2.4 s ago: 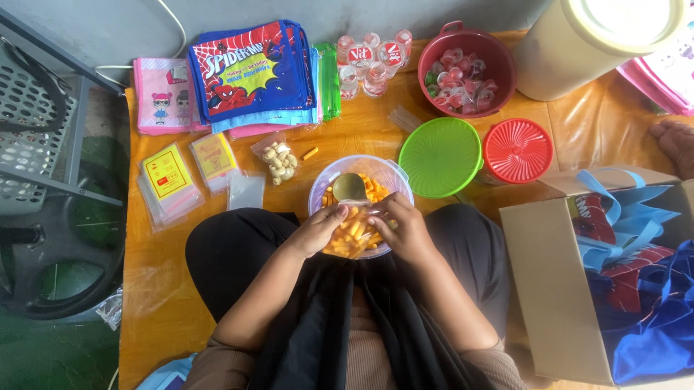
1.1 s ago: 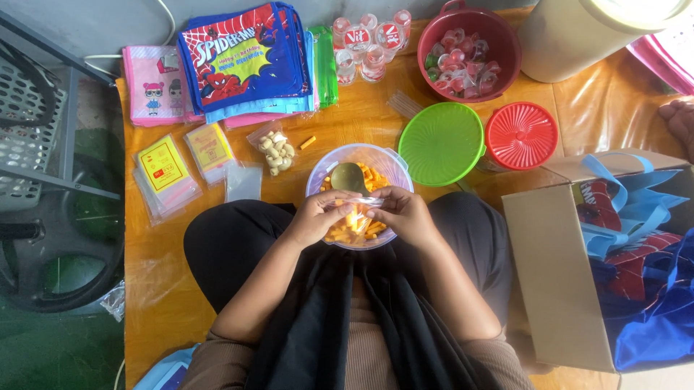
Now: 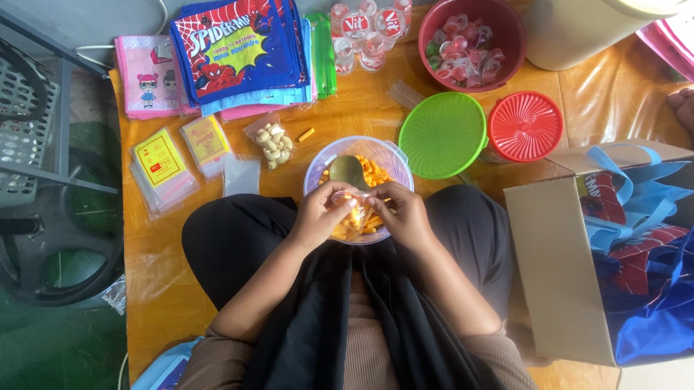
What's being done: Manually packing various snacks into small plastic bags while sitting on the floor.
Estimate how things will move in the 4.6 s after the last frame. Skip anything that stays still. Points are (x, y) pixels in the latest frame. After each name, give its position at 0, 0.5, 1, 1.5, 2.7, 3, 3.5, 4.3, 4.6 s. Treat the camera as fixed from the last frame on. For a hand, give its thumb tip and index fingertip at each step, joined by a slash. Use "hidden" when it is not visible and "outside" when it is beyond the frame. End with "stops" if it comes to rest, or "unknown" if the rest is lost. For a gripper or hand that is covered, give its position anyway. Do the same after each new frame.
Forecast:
small bag of orange snack sticks: (351, 216) (347, 213) (345, 228) (346, 262) (351, 243) (352, 246) (354, 245) (353, 247) (350, 241)
left hand: (356, 203)/(355, 193) (345, 195)/(349, 190) (360, 223)/(357, 209) (346, 241)/(346, 223) (348, 224)/(348, 226) (348, 225)/(349, 225) (347, 226)/(349, 224) (346, 226)/(351, 224) (338, 220)/(341, 217)
right hand: (369, 200)/(370, 198) (365, 207)/(368, 201) (371, 222)/(373, 216) (375, 240)/(378, 238) (368, 234)/(372, 229) (361, 234)/(363, 228) (362, 228)/(363, 226) (355, 224)/(359, 223) (367, 227)/(369, 220)

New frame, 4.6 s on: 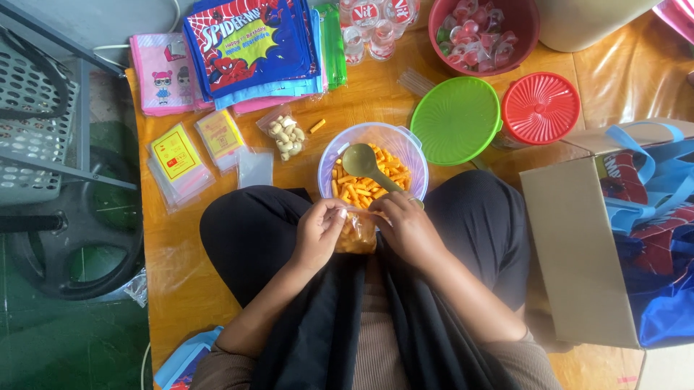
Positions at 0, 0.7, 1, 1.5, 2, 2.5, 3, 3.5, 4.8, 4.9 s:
small bag of orange snack sticks: (356, 233) (355, 232) (357, 234) (359, 237) (359, 239) (359, 241) (346, 233) (355, 217) (318, 128) (318, 128)
left hand: (343, 211)/(346, 208) (343, 210)/(346, 207) (346, 214)/(348, 211) (353, 220)/(356, 219) (351, 219)/(354, 220) (354, 221)/(355, 223) (331, 212)/(335, 215) (352, 231)/(344, 198) (278, 147)/(276, 145) (280, 149)/(277, 145)
right hand: (372, 218)/(374, 212) (379, 216)/(380, 212) (374, 219)/(376, 214) (368, 221)/(371, 220) (365, 222)/(367, 220) (361, 223)/(366, 222) (371, 219)/(375, 220) (378, 192)/(378, 196) (357, 226)/(362, 200) (396, 195)/(393, 188)

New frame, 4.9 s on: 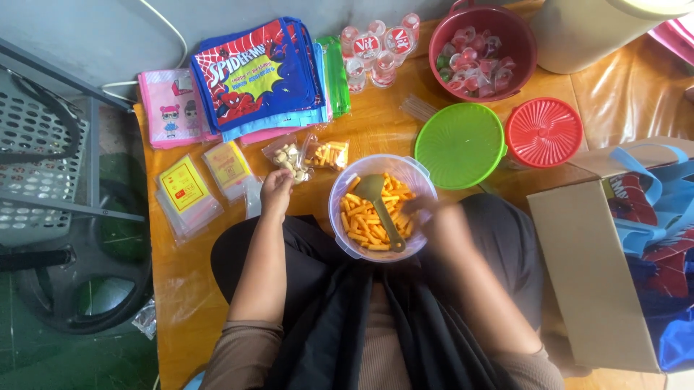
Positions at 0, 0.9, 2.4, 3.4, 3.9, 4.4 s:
green round lid: (460, 145) (479, 158) (384, 211) (390, 210) stops
left hand: (293, 176)/(289, 172) (311, 181)/(318, 173) (401, 233)/(353, 181) (407, 235)/(390, 184) (400, 235)/(393, 184) (408, 235)/(391, 188)
right hand: (410, 218)/(406, 211) (540, 175)/(542, 162) (362, 146)/(377, 162) (431, 186)/(435, 193) (398, 214)/(429, 187) (408, 219)/(437, 197)

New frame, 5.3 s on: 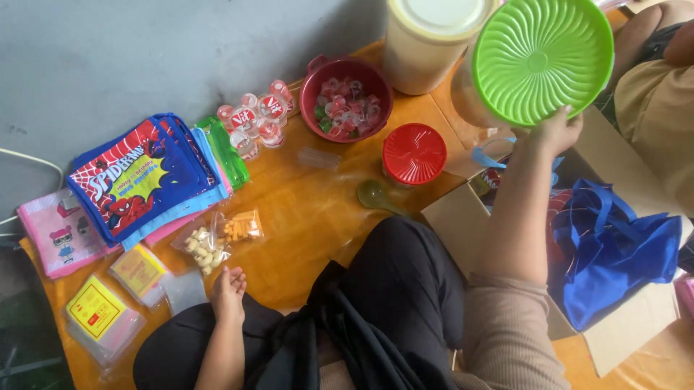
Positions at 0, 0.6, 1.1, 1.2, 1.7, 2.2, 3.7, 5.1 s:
clear tub of orange snack sticks: (510, 81) (472, 105) (467, 109) stops
green round lid: (541, 60) (487, 89) stops
red round lid: (414, 153) (414, 153) (391, 153) (370, 174) (291, 250) (324, 189) stops
small clear jar of brown cookies: (406, 179) (406, 179) (389, 167) (372, 186) (296, 254) (288, 241) stops
thin stack of clear plastic bags: (185, 291) (185, 291) (185, 291) (185, 291) (185, 291) (185, 291) (188, 292) (168, 257)
left hand: (223, 269)/(234, 269) (240, 267)/(246, 267) (252, 265)/(254, 267) (257, 268)/(258, 270) (289, 288)/(259, 260) (260, 279)/(255, 268) (180, 309)/(164, 313) (142, 286)/(129, 295)
right hand: (570, 108)/(572, 102) (464, 123)/(452, 135) (423, 136)/(423, 133) (397, 151)/(398, 149) (301, 226)/(297, 216) (339, 197)/(344, 193) (333, 199)/(338, 200) (176, 261)/(181, 251)

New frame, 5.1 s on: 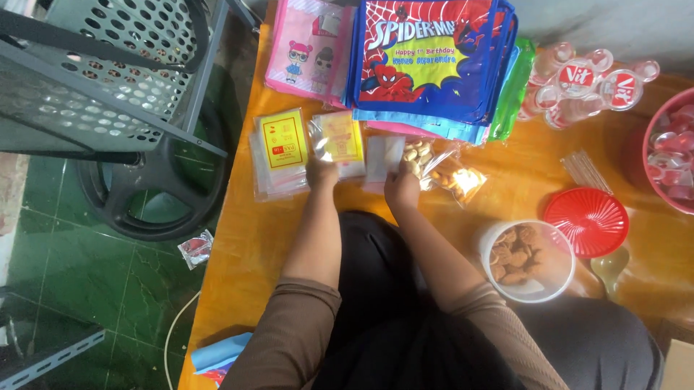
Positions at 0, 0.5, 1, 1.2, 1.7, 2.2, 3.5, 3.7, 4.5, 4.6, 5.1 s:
empty clear zip bag: (321, 138) (338, 147) (337, 139) (340, 143) (342, 146) (320, 144) (453, 248) (457, 246) (344, 140) (346, 140) (363, 145)
left hand: (339, 162)/(322, 157) (347, 153)/(340, 156) (343, 154)/(333, 150) (340, 161)/(329, 153) (342, 168)/(330, 154) (324, 162)/(320, 159) (420, 227)/(414, 221) (448, 247)/(420, 209) (339, 153)/(333, 148) (347, 155)/(334, 147) (355, 150)/(344, 138)
right hand: (391, 173)/(399, 166) (390, 174)/(397, 171) (373, 172)/(380, 166) (365, 171)/(372, 165) (369, 179)/(379, 155) (392, 208)/(396, 192) (474, 275)/(469, 273) (472, 271)/(468, 272) (436, 261)/(433, 254) (433, 255)/(428, 249) (390, 190)/(396, 180)

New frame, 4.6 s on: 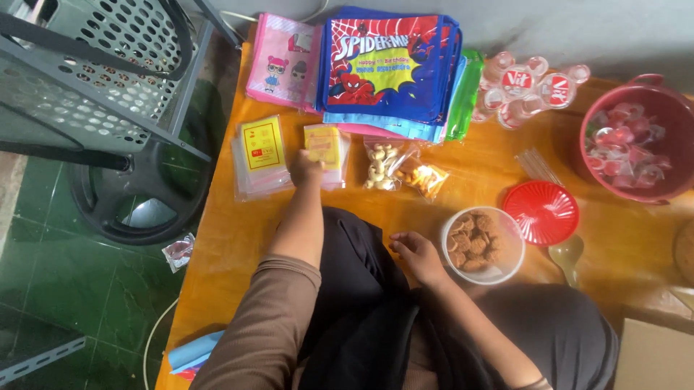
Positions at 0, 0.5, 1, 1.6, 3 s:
empty clear zip bag: (321, 149) (335, 152) (337, 155) (325, 148) (350, 147)
left hand: (322, 163)/(310, 156) (327, 157)/(318, 146) (328, 152)/(328, 150) (314, 149)/(308, 151) (336, 147)/(338, 141)
right hand: (395, 244)/(392, 240) (357, 187)/(363, 180) (347, 169)/(349, 169) (353, 163)/(359, 162) (370, 163)/(370, 154)

